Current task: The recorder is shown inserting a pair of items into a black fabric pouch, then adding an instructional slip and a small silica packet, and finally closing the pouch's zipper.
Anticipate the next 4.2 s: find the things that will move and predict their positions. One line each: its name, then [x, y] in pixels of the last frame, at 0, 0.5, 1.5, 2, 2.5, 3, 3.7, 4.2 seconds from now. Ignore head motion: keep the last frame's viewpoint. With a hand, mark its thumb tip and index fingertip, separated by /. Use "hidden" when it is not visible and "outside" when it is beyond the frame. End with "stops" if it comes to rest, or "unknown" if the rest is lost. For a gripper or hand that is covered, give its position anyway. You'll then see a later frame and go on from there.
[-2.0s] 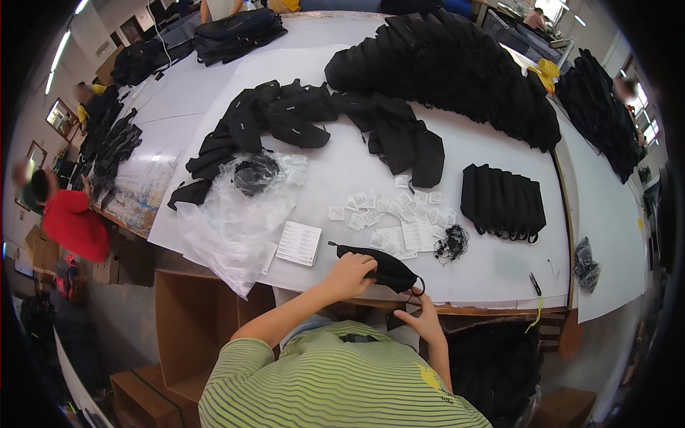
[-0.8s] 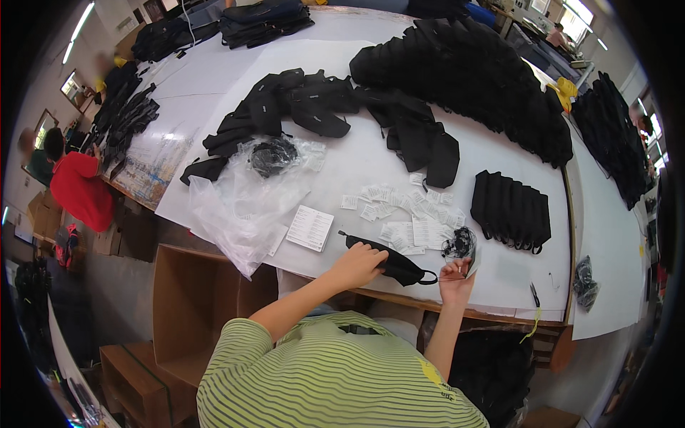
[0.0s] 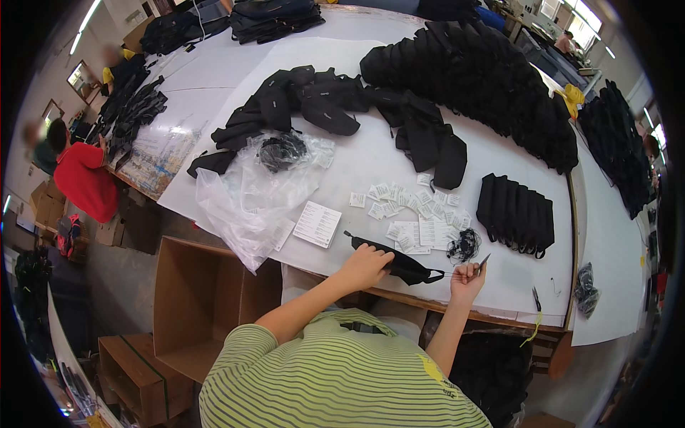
black zippered fabric pouch: [397, 263] [398, 264] [389, 254] [392, 240] [381, 213] [377, 219] [364, 220] [366, 222]
small white silica packet: hidden hidden [366, 214] [378, 184] hidden hidden hidden hidden
left hand: [386, 272]/[386, 262] [385, 273]/[384, 265] [378, 221]/[375, 214] [378, 193]/[374, 185] [362, 213]/[346, 195] [346, 205]/[348, 193] [352, 215]/[369, 213] [352, 218]/[375, 217]
right hand: [487, 261]/[476, 267] [488, 251]/[480, 250] [404, 270]/[410, 264] [410, 255]/[415, 250] [401, 241]/[408, 236] [396, 249]/[404, 242] [385, 256]/[397, 249] [403, 257]/[407, 256]

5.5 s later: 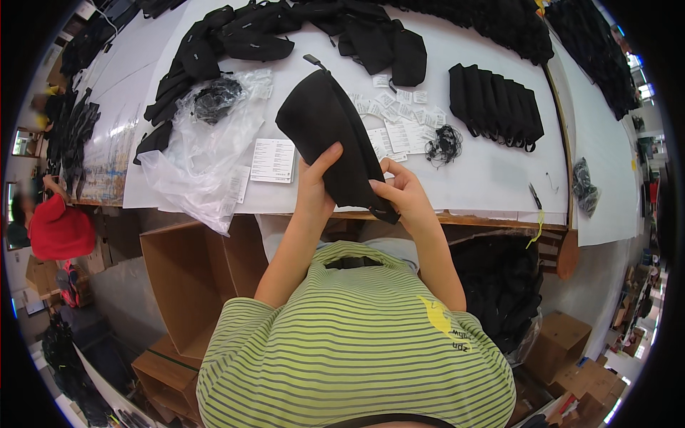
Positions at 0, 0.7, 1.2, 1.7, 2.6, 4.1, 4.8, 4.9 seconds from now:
black zippered fabric pouch: [332, 139] [362, 170] [323, 145] [313, 137] [378, 156] [542, 120] stops
black and white hang tag: hidden hidden hidden hidden [274, 159] [276, 158] [304, 174] [309, 174]
thin black tag string: hidden hidden hidden hidden hidden hidden [427, 167] [432, 180]
left hand: [339, 144]/[334, 127] [370, 170]/[365, 158] [317, 134]/[334, 135] [298, 128]/[312, 123] [345, 154]/[337, 136] [279, 170]/[269, 164] [301, 169]/[298, 156] [316, 172]/[307, 156]
right hand: [371, 175]/[373, 177] [407, 125]/[409, 117] [350, 197]/[360, 191] [368, 182]/[379, 166] [417, 164]/[417, 151] [428, 147]/[431, 143] [444, 159]/[447, 157] [444, 172]/[450, 164]

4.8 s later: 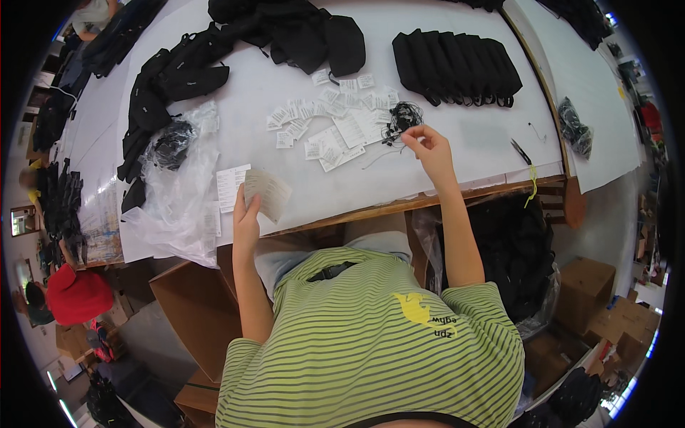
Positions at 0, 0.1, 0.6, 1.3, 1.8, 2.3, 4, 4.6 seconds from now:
black and white hang tag: [267, 195] [269, 195] [302, 182] [311, 202] [319, 225] [284, 196] [330, 220] [323, 190]
thin black tag string: [385, 154] [397, 165] [411, 168] [340, 181] [334, 197] [291, 177] [334, 197] hidden
black zippered fabric pouch: hidden hidden hidden hidden hidden hidden [298, 140] [273, 154]
black zippered fabric pouch: hidden hidden hidden hidden hidden hidden [318, 126] [299, 136]
left hand: [259, 193]/[255, 180] [271, 194]/[262, 179] [318, 190]/[305, 174] [323, 195]/[324, 181] [324, 199]/[330, 202] [279, 174]/[282, 174] [294, 148]/[295, 127] [303, 187]/[294, 178]
right hand: [401, 141]/[404, 137] [408, 153]/[412, 143] [381, 183]/[386, 180] [339, 185]/[343, 180] [336, 203]/[336, 196] [308, 192]/[313, 194] [343, 209]/[345, 212] [338, 185]/[339, 185]

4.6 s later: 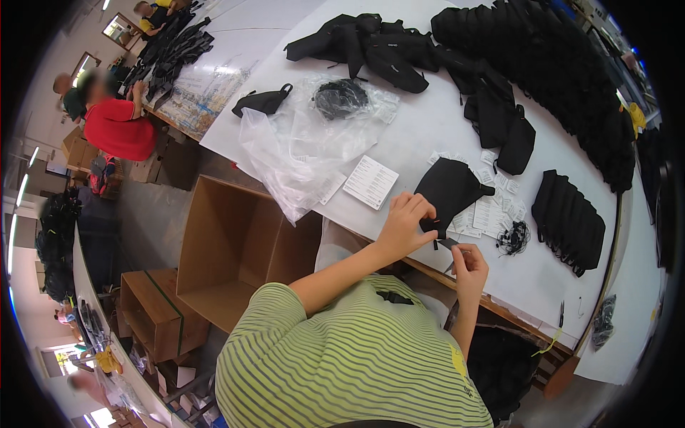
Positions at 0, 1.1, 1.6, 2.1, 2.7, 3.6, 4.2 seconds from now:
black and white hang tag: [448, 246] hidden [435, 244] [447, 230] [444, 232] [489, 240] [466, 273]
thin black tag string: hidden [436, 231] [428, 229] [441, 238] [439, 247] [469, 262] [487, 272]
black zippered fabric pouch: [440, 192] [433, 192] [433, 192] [433, 192] [433, 192] [434, 195] [405, 285]
left hand: [433, 231]/[434, 219] [419, 235]/[420, 229] [413, 219]/[411, 216] [432, 237]/[431, 235] [434, 248]/[430, 246] [422, 186]/[430, 178] [404, 276]/[405, 271]
right hand: [454, 248]/[454, 249] [432, 239]/[434, 235] [443, 241]/[446, 234] [456, 235]/[458, 232] [444, 244]/[449, 237] [486, 256]/[489, 250] [506, 266]/[510, 263]

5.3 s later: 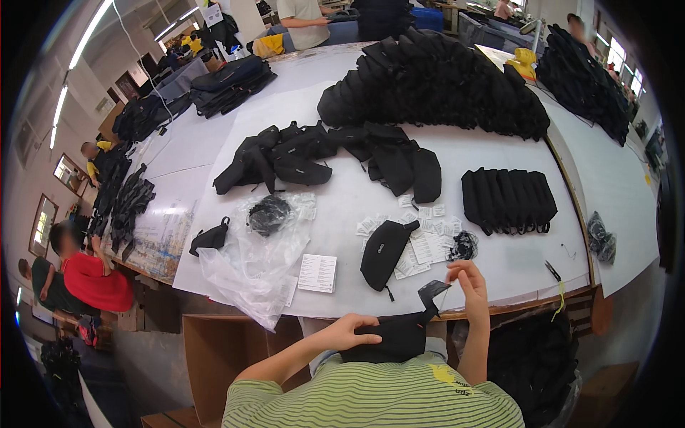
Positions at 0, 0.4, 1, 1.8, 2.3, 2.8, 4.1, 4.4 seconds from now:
black and white hang tag: [432, 292] [434, 307] [436, 322] [469, 274] hidden hidden hidden hidden
black zippered fabric pouch: [387, 338] [376, 345] [347, 330] [409, 348] [405, 349] [400, 337] [376, 262] [370, 258]
small white silica packet: hidden hidden hidden hidden [373, 236] [365, 221] hidden hidden
left hand: [381, 340]/[376, 336] [361, 354]/[366, 339] [340, 324]/[342, 324] [396, 358]/[391, 348] [397, 355]/[397, 345] [366, 224]/[363, 214] [379, 271]/[380, 261] [373, 262]/[372, 254]
right hand: [453, 276]/[449, 267] [416, 350]/[401, 338] [430, 335]/[426, 320] [475, 273]/[463, 282] [407, 345]/[416, 340] [416, 357]/[423, 344] [397, 295]/[399, 275] [413, 284]/[409, 279]

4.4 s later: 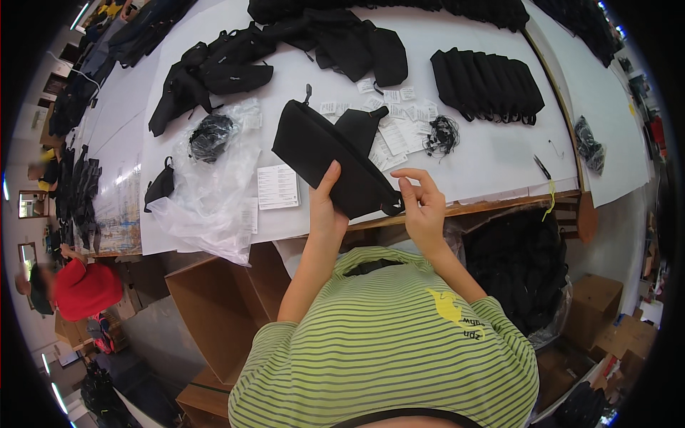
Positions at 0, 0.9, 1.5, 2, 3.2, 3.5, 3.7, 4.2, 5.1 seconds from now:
black zippered fabric pouch: [334, 158] [367, 182] [317, 154] [357, 154] [556, 100] [531, 94] [534, 87] hidden hidden
row of stacked black pouches: [486, 86] [486, 86] [486, 86] [486, 86] [486, 86] [486, 86] [489, 85] [477, 74] [485, 34]
left hand: [339, 164]/[335, 153] [367, 185]/[371, 168] [301, 150]/[318, 149] [330, 164]/[341, 147] [371, 164]/[371, 160] [429, 104]/[416, 93] [451, 85]/[429, 84] [466, 85]/[439, 72] [429, 48]/[420, 29]
right hand: [393, 185]/[388, 179] [401, 147]/[403, 144] [364, 206]/[367, 194] [383, 186]/[386, 164] [565, 124]/[563, 123] [538, 101]/[537, 109] [533, 100]/[530, 102] [498, 100]/[501, 95] [507, 67]/[530, 66]

